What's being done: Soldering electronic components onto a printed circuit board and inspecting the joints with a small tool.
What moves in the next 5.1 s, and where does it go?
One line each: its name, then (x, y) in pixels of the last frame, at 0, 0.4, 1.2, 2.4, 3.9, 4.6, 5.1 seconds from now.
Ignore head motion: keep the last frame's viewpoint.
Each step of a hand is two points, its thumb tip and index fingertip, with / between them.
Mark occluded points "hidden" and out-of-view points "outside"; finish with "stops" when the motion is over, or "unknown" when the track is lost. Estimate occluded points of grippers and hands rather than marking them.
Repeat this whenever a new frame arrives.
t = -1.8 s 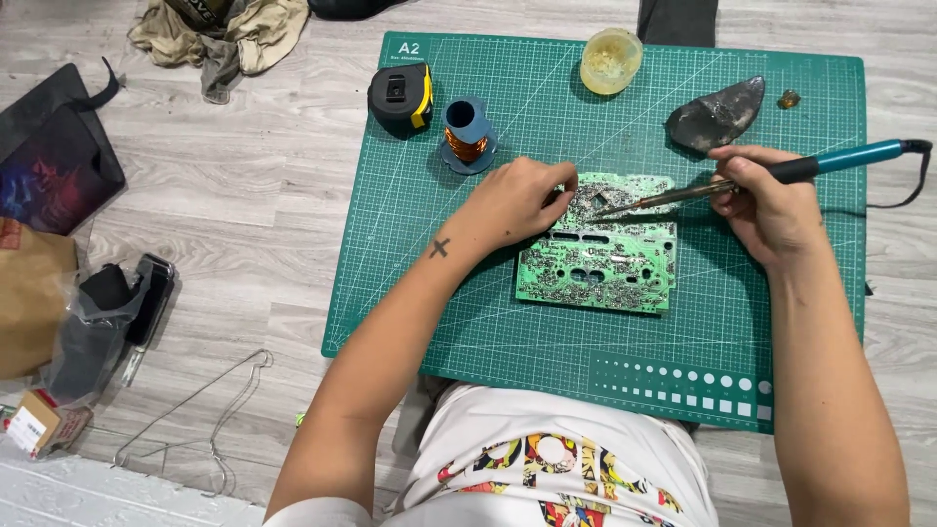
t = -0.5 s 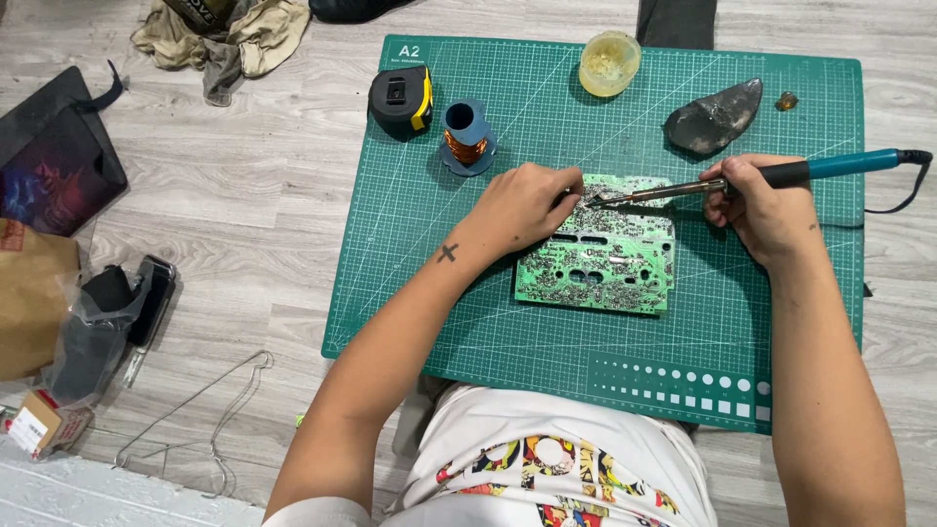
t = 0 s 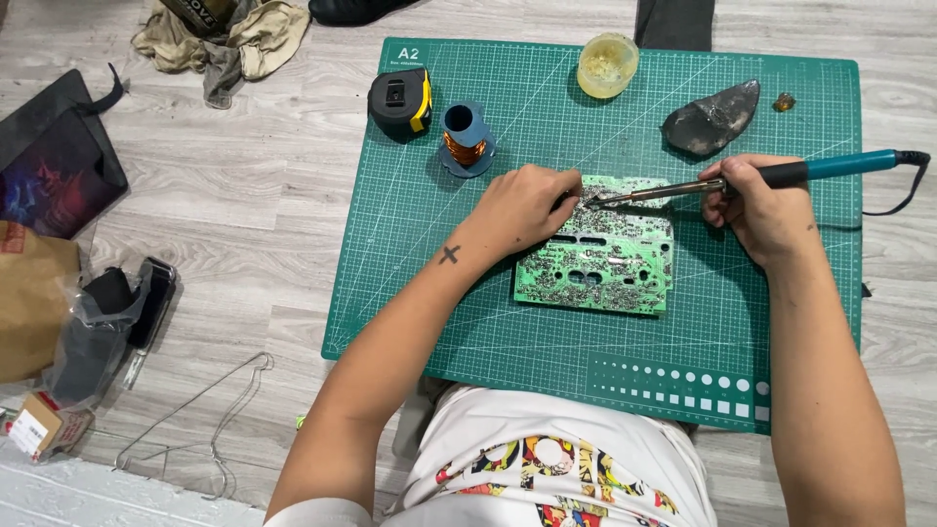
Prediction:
teal and black soldering iron: (758, 179) (755, 178) (756, 176) (711, 296) (690, 300) stops
right hand: (727, 161)/(709, 175) (724, 161)/(708, 172) (728, 160)/(711, 171) (671, 285)/(680, 253) (662, 288)/(658, 268) stops

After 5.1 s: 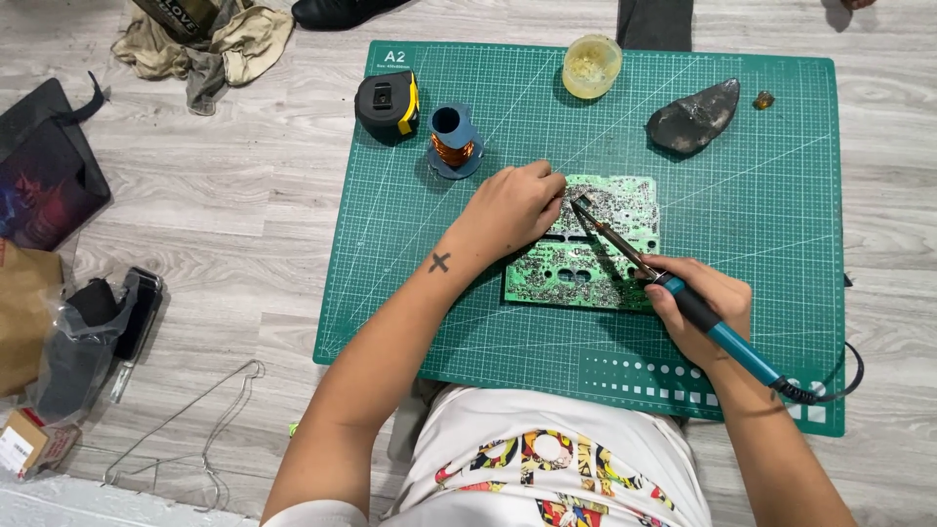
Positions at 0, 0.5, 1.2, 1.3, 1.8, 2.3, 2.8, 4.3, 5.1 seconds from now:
teal and black soldering iron: (676, 293) (674, 292) (670, 295) (671, 295) (672, 291) (742, 233) (735, 191) stops
right hand: (650, 282)/(645, 262) (648, 282)/(643, 263) (643, 283)/(638, 264) (645, 282)/(639, 264) (645, 279)/(639, 261) (700, 222)/(694, 197) (707, 176)/(696, 181) (698, 178)/(688, 185) (697, 177)/(687, 184)

